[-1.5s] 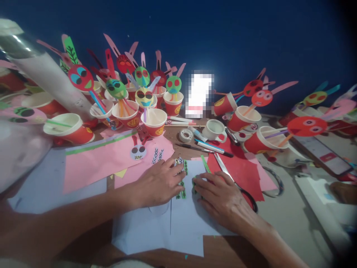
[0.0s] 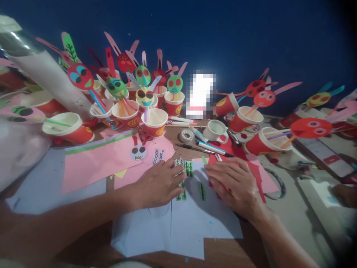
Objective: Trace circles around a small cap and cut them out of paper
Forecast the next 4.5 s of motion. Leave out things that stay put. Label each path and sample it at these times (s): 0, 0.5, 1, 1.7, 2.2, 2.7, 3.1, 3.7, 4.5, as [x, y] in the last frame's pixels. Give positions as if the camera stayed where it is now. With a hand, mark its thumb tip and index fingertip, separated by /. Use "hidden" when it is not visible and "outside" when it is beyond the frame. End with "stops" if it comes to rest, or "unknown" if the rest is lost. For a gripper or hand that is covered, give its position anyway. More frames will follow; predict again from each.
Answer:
green leaf-patterned paper strip: [203, 191] [200, 185] [194, 170] [194, 170] [194, 169] [194, 169] [194, 169] [194, 169] [196, 180]
green leaf-patterned paper strip: [184, 192] [184, 192] [184, 192] [184, 192] [184, 192] [184, 192] [185, 189] [199, 170] [200, 169]
left hand: [184, 188]/[185, 179] [185, 187]/[185, 180] [185, 187]/[186, 178] [185, 186]/[184, 178] [185, 186]/[185, 177] [183, 183]/[184, 179] [178, 180]/[185, 177] stops
right hand: [211, 178]/[205, 176] [204, 199]/[197, 194] [200, 183]/[193, 176] [202, 180]/[196, 175] [201, 179]/[196, 175] [200, 185]/[192, 183] [193, 204]/[187, 202] [205, 180]/[199, 175] [203, 193]/[198, 190]

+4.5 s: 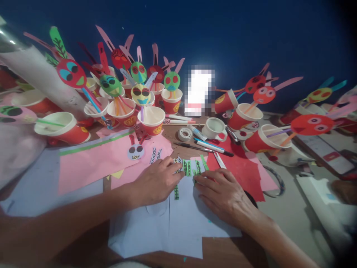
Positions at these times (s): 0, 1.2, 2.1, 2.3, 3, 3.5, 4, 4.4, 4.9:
green leaf-patterned paper strip: [195, 179] [195, 194] [195, 194] [195, 194] [186, 193] [185, 192] [188, 192] [192, 195] [199, 201]
green leaf-patterned paper strip: [199, 168] [201, 172] [204, 190] [204, 190] [193, 190] [196, 196] stops
left hand: [177, 179]/[184, 176] [179, 179]/[185, 176] [179, 180]/[184, 177] [179, 180]/[184, 177] [180, 179]/[184, 177] [179, 179]/[184, 177] [180, 180]/[183, 176] [178, 178]/[184, 174] [195, 209]/[195, 203]
right hand: [201, 192]/[197, 189] [205, 191]/[201, 183] [211, 197]/[204, 194] [211, 196]/[206, 195] [195, 202]/[190, 202] [191, 209]/[186, 201] [192, 201]/[190, 205] [216, 207]/[211, 211] [207, 205]/[205, 210]

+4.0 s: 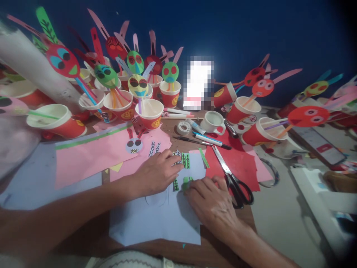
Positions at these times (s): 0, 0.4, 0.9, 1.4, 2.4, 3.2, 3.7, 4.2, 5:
green leaf-patterned paper strip: [186, 184] [190, 186] [197, 191] [195, 194] [183, 194] [191, 195] [199, 193] [189, 200] [187, 202]
left hand: [178, 172]/[181, 169] [177, 170]/[182, 167] [193, 198]/[192, 193] [191, 191]/[191, 183] [179, 187]/[176, 194] [182, 173]/[184, 181] [184, 180]/[184, 189] unknown
right hand: [190, 192]/[188, 196] [213, 196]/[209, 199] [205, 194]/[202, 199] [201, 196]/[199, 200] [200, 205]/[196, 206] [197, 199]/[197, 208] [205, 197]/[202, 203] [195, 203]/[194, 210] [201, 195]/[198, 199]

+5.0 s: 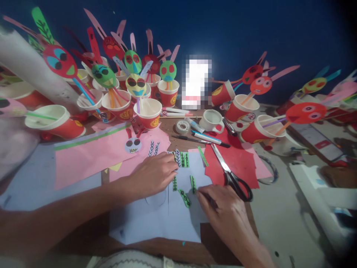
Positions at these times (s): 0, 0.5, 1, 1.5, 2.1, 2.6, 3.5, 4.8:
green leaf-patterned paper strip: [187, 159] [187, 159] [187, 159] [187, 159] [196, 177] [196, 182] stops
left hand: [175, 171]/[173, 175] [182, 177]/[183, 180] [194, 224]/[194, 195] [195, 223]/[192, 194] [195, 221]/[194, 193] [193, 217]/[192, 192] [193, 216]/[193, 191] [198, 225]/[195, 198]
right hand: [201, 193]/[198, 198] [205, 193]/[197, 190] [205, 173]/[197, 166] [196, 172]/[188, 167] [210, 190]/[198, 186] [207, 196]/[196, 190] [207, 203]/[197, 196] [206, 203]/[194, 195]

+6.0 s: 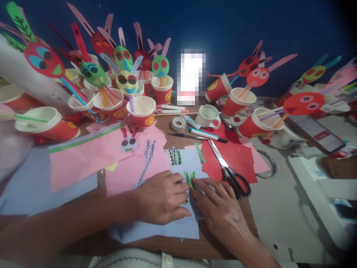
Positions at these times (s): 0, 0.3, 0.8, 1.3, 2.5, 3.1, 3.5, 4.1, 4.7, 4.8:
right hand: [201, 198]/[191, 193] [200, 197]/[191, 192] [201, 196]/[191, 193] [201, 196]/[192, 191] [204, 198]/[193, 192] [203, 197]/[192, 191] [203, 197]/[192, 190] [202, 197]/[191, 189] [196, 210]/[192, 197] [196, 209]/[192, 194]

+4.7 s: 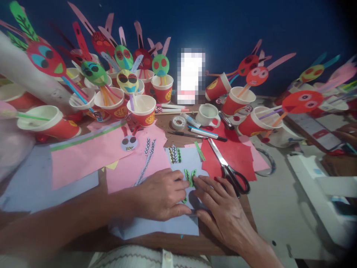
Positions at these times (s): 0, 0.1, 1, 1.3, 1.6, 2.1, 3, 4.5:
left hand: [192, 213]/[181, 202] [192, 213]/[181, 202] [191, 213]/[181, 202] [190, 212]/[181, 200] [190, 212]/[183, 199] [192, 213]/[183, 200] [193, 212]/[184, 200] [190, 201]/[184, 201]
right hand: [196, 207]/[192, 194] [195, 206]/[192, 191] [195, 205]/[191, 189] [196, 203]/[191, 189] [195, 202]/[191, 189] [196, 201]/[191, 189] [203, 181]/[198, 172] [212, 166]/[202, 164]

